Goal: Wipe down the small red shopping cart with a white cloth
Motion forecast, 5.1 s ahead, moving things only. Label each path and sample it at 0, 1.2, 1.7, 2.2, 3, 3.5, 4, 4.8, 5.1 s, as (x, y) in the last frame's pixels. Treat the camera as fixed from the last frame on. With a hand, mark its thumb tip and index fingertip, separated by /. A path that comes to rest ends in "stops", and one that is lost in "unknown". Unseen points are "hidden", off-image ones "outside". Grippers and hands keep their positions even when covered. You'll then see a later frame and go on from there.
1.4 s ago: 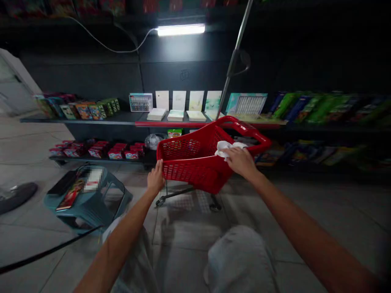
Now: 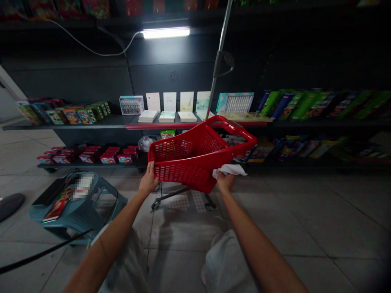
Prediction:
small red shopping cart: (194, 161) (192, 160) (192, 160) (192, 159) (190, 158) (189, 160) (188, 160) (186, 160) (184, 160)
white cloth: (229, 170) hidden (202, 182) (203, 172) (207, 155) (226, 162) (223, 170) (217, 166) (216, 165)
left hand: (157, 177)/(153, 161) (158, 175)/(152, 160) (157, 176)/(152, 161) (167, 175)/(163, 159) (170, 175)/(171, 159) (169, 175)/(168, 159) (167, 175)/(165, 158) (163, 171)/(161, 156) (163, 170)/(159, 156)

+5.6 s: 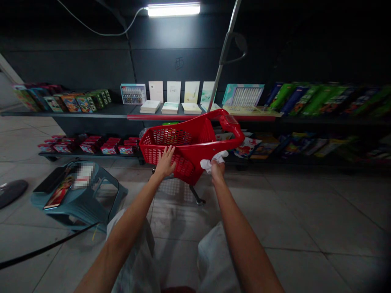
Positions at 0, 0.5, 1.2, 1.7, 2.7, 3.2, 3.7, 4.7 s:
small red shopping cart: (183, 151) (180, 147) (174, 147) (167, 147) stops
white cloth: (213, 160) (207, 160) (198, 160) (193, 159) (184, 174) (193, 159) (186, 167) (211, 154)
left hand: (174, 162)/(175, 147) (184, 160)/(187, 142) (186, 157)/(187, 140) (181, 155)/(181, 141) (180, 159)/(180, 142) stops

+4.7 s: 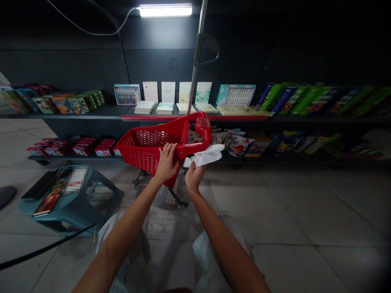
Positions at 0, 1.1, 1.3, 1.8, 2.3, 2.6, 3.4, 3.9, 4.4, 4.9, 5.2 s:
white cloth: (205, 155) (186, 143) (186, 143) (190, 148) (181, 154) (179, 154) (177, 157) (189, 149) (197, 129) (203, 126) (195, 129)
left hand: (176, 163)/(177, 144) (174, 160)/(175, 147) (174, 160)/(175, 147) (171, 162)/(173, 149) (164, 166)/(164, 152) (173, 169)/(165, 150) (170, 165)/(166, 153) (164, 168)/(160, 155) (162, 167)/(160, 155) (160, 167)/(157, 155) (157, 167)/(154, 154)
right hand: (193, 162)/(195, 156) (181, 155)/(174, 151) (182, 155)/(177, 153) (192, 148)/(189, 144) (180, 157)/(177, 152) (177, 159)/(174, 152) (177, 170)/(172, 163) (195, 153)/(186, 151) (206, 131)/(200, 126) (207, 126)/(204, 126) (200, 130)/(194, 128)

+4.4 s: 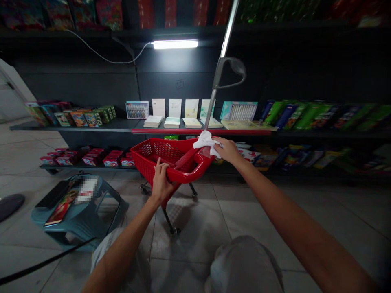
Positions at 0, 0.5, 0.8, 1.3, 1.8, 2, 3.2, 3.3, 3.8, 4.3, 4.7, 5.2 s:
small red shopping cart: (172, 164) (172, 164) (172, 163) (173, 162) (169, 166) (169, 165) (172, 166) (173, 165) (171, 166) (171, 169) (172, 172) (173, 175)
white cloth: (206, 142) (212, 140) (205, 143) (191, 143) (173, 159) (170, 160) (173, 150) (179, 144) (197, 147) (201, 150) (202, 155) (202, 157)
left hand: (173, 178)/(171, 166) (171, 179)/(169, 166) (168, 178)/(166, 165) (168, 178)/(167, 165) (163, 179)/(162, 166) (162, 179)/(160, 167) (162, 180)/(160, 167) (162, 180)/(159, 167) (162, 179)/(158, 167) (154, 181)/(150, 170) (151, 180)/(146, 167) (169, 189)/(173, 174)
right hand: (215, 145)/(209, 140) (216, 140)/(212, 140) (209, 143)/(203, 141) (193, 144)/(192, 142) (169, 159)/(171, 160) (169, 159)/(167, 161) (175, 149)/(171, 144) (182, 146)/(178, 140) (207, 151)/(202, 146) (212, 153)/(206, 153) (212, 157)/(206, 156) (211, 158)/(206, 156)

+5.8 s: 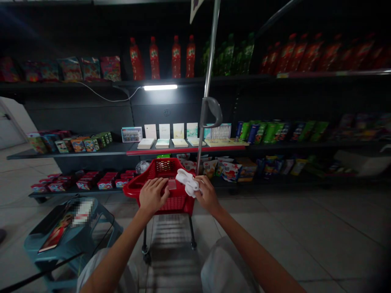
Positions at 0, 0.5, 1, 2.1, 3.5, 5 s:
small red shopping cart: (169, 186) (171, 187) (168, 186) (168, 180) (167, 178) (171, 178)
white cloth: (188, 181) (192, 179) (195, 158) (161, 141) (142, 193) (170, 185)
left hand: (167, 188)/(169, 180) (156, 183)/(162, 179) (143, 178)/(149, 175) (143, 179)/(149, 183) (141, 176)/(143, 182) (153, 187)/(160, 188)
right hand: (195, 188)/(190, 182) (201, 190)/(196, 183) (196, 165)/(195, 159) (161, 140)/(163, 136) (153, 195)/(145, 193) (170, 192)/(171, 180)

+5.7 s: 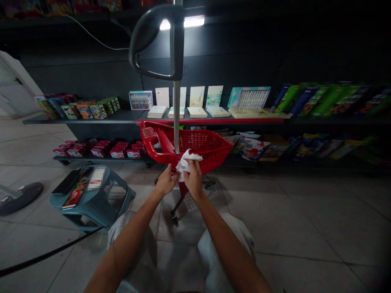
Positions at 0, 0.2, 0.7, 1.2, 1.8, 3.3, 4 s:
white cloth: (187, 162) (187, 164) (185, 166) (181, 165) (179, 188) (181, 165) (181, 153)
left hand: (179, 173)/(178, 168) (179, 174)/(178, 168) (175, 168)/(175, 162) (172, 164)/(173, 161) (174, 166)/(172, 161) (172, 169)/(171, 162) (166, 166)/(165, 162)
right hand: (187, 169)/(184, 159) (186, 170)/(185, 162) (178, 175)/(183, 163) (179, 175)/(178, 164) (179, 188)/(177, 186) (179, 169)/(180, 160) (183, 160)/(181, 148)

